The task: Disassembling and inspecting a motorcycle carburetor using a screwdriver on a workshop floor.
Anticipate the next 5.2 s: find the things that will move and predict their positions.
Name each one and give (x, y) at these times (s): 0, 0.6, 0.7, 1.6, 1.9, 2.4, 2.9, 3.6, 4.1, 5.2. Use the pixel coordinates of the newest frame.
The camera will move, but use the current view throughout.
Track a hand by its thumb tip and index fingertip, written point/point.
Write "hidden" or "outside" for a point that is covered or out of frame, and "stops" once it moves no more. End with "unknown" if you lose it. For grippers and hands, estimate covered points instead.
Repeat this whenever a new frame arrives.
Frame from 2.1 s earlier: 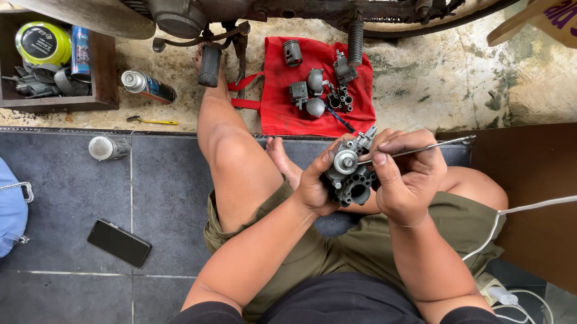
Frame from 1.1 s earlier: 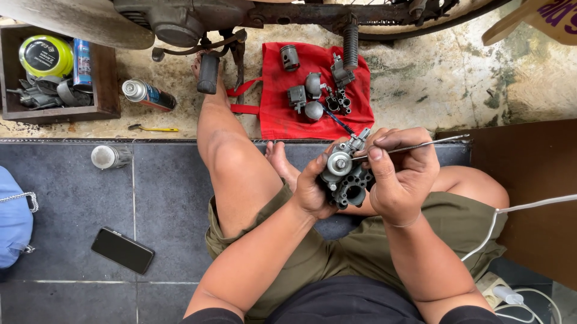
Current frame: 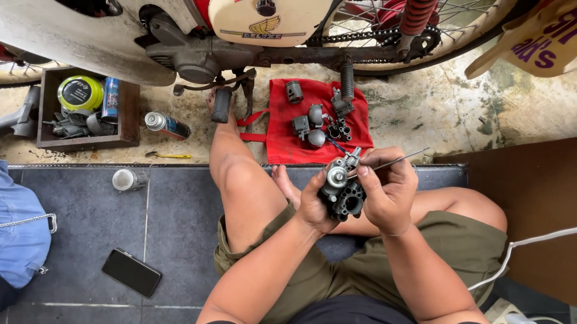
grey metal carburetor body with round silver cap: (343, 186) (341, 185) (341, 185) (322, 175) (320, 175) (324, 173) (323, 175) (330, 175) (330, 177) (342, 182)
thin metal rod like a wheel spoke: (389, 164) (388, 163) (390, 162) (374, 191) (370, 192) (371, 177) (366, 164) (384, 174) (400, 182) (391, 185)
left hand: (320, 170)/(337, 166) (319, 171)/(335, 165) (319, 170)/(337, 162) (299, 166)/(292, 152) (300, 167)/(284, 159) (302, 160)/(324, 159) (304, 161)/(321, 159) (308, 165)/(337, 154) (303, 160)/(332, 154) (319, 169)/(336, 166)
right hand: (361, 166)/(364, 166) (361, 166)/(361, 164) (366, 163)/(364, 161) (350, 177)/(338, 171) (347, 179)/(334, 174) (351, 171)/(337, 167) (347, 177)/(340, 160) (404, 238)/(381, 218) (388, 186)/(363, 180) (368, 182)/(366, 182)

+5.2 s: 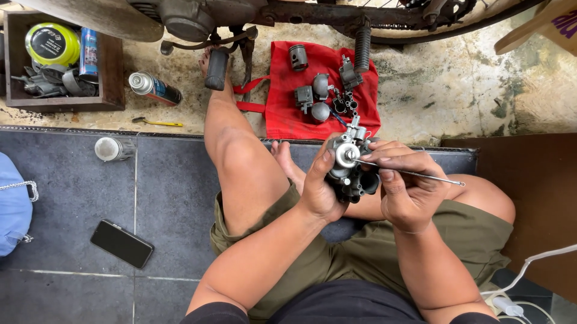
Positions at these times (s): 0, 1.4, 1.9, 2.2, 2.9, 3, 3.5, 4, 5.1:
grey metal carburetor body with round silver cap: (352, 164) (358, 168) stops
thin metal rod like a wheel spoke: (410, 173) (419, 177) (418, 181) (420, 183) (423, 181) (421, 181) (423, 181) (419, 183) (416, 188)
left hand: (328, 149)/(347, 145) (331, 156)/(349, 143) (332, 160)/(349, 145) (332, 162)/(350, 147) (335, 161)/(354, 150) (334, 161)/(352, 151) (339, 158)/(357, 142) (335, 165)/(353, 150) (335, 164)/(351, 147)
right hand: (385, 168)/(381, 167) (397, 172)/(392, 172) (392, 175)/(388, 178) (397, 177)/(392, 178) (400, 174)/(395, 175) (399, 174)/(394, 175) (402, 177)/(396, 178) (395, 177)/(391, 180) (391, 180)/(388, 181)

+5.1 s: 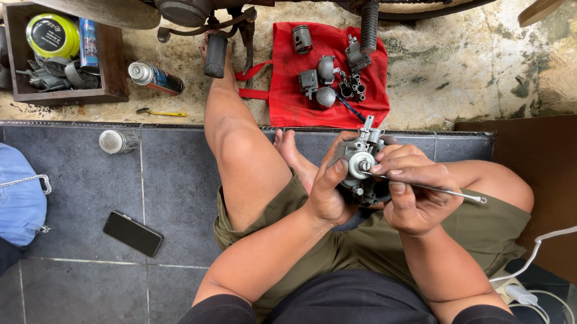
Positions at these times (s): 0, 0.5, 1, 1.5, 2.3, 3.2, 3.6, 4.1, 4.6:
grey metal carburetor body with round silver cap: (364, 167) (364, 167) (364, 166) (363, 165) (363, 166) (351, 158) (350, 160) (354, 186) (357, 176)
thin metal rod like a wheel spoke: (424, 186) (428, 185) (428, 183) (425, 179) (425, 180) (478, 133) (465, 141) (448, 218) (420, 229)
left hand: (337, 160)/(355, 139) (334, 161)/(356, 142) (339, 158)/(361, 133) (336, 157)/(356, 139) (335, 157)/(358, 133) (318, 153)/(356, 119) (317, 160)/(353, 119) (307, 185)/(358, 148) (320, 183)/(362, 148)
right hand: (396, 178)/(393, 178) (401, 177)/(396, 177) (404, 176)/(399, 176) (402, 172)/(397, 172) (402, 176)/(397, 174) (470, 128)/(463, 125) (439, 132)/(421, 128) (414, 201)/(416, 198) (384, 211)/(396, 212)

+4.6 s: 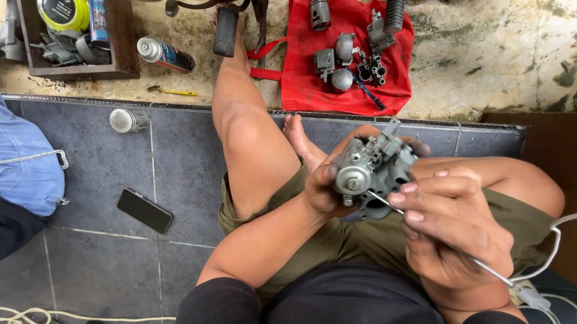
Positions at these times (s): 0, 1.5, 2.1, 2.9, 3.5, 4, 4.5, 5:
grey metal carburetor body with round silver cap: (373, 171) (366, 159) (363, 158) (372, 160) (374, 159) (367, 158) stops
thin metal rod like a wheel spoke: (440, 238) (447, 224) (469, 214) (480, 188) (479, 207) (464, 192) (450, 193) (455, 203)
left hand: (332, 176)/(382, 140) (368, 182)/(364, 128) (373, 187)/(359, 128) (376, 181)/(370, 133) (378, 182)/(373, 132) (369, 175)/(365, 130) (350, 164)/(361, 125) (348, 165)/(360, 129)
right hand: (401, 213)/(415, 217) (418, 209)/(442, 205) (427, 195)/(447, 191) (432, 181)/(450, 173) (438, 191)/(460, 185) (425, 179)/(445, 176) (422, 182)/(420, 182) (422, 189)/(421, 187)

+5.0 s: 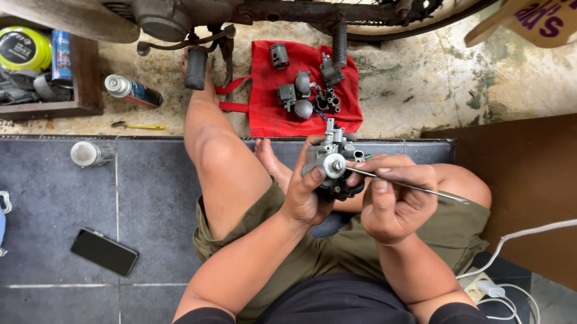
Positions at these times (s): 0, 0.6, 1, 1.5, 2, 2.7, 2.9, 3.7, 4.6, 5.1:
grey metal carburetor body with round silver cap: (334, 162) (311, 148) (268, 135) (269, 137) (279, 140) (284, 139) (288, 143) (330, 169) stops
thin metal rod like a wheel spoke: (408, 185) (448, 166) (310, 173) hidden hidden hidden hidden (404, 209) (391, 204) (396, 202)
green and black handled screwdriver: (367, 157) (367, 157) (367, 157) (343, 140) (355, 150) (345, 165) (345, 165) (345, 165) hidden hidden
left hand: (319, 170)/(325, 141) (295, 156)/(300, 120) (237, 143)/(246, 115) (240, 143)/(249, 114) (252, 144)/(262, 121) (259, 146)/(267, 124) (262, 144)/(274, 119) (304, 183)/(323, 136) (316, 177)/(327, 140) (320, 176)/(329, 138)
right hand: (381, 177)/(381, 177) (431, 162)/(414, 162) (319, 177)/(315, 161) (347, 127)/(349, 117) (367, 123)/(387, 94) (321, 161)/(329, 163) (322, 170)/(329, 165) (369, 196)/(381, 197) (357, 188)/(371, 190) (362, 186)/(374, 187)

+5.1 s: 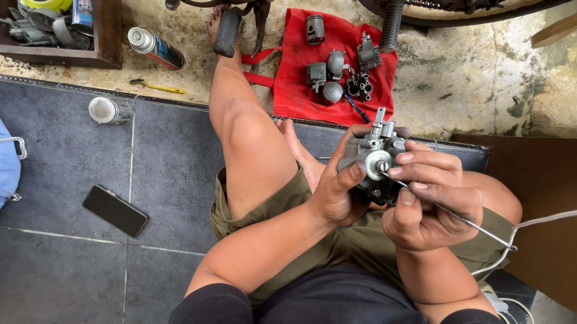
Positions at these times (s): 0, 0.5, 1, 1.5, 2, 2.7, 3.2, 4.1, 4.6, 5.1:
grey metal carburetor body with round silver cap: (376, 161) (377, 163) (375, 161) (374, 162) (375, 161) (372, 167) (372, 169) (375, 171) (377, 173) (376, 178)
thin metal rod like a wheel spoke: (448, 211) (451, 200) (447, 205) (445, 205) (446, 204) (442, 209) (440, 213) (441, 210) (449, 216) (440, 226)
left hand: (362, 170)/(374, 131) (359, 164)/(376, 132) (354, 162)/(370, 134) (354, 167)/(375, 135) (354, 163)/(375, 134) (344, 162)/(372, 138) (345, 159)/(371, 138) (348, 162)/(374, 137) (346, 169)/(374, 139) (345, 176)/(380, 139)
right hand: (409, 188)/(424, 191) (410, 185)/(426, 184) (408, 188)/(425, 187) (407, 187)/(425, 189) (409, 184)/(427, 185) (403, 191)/(409, 190) (401, 194)/(406, 194) (405, 190)/(409, 191) (413, 198)/(417, 199) (402, 201)/(409, 202)

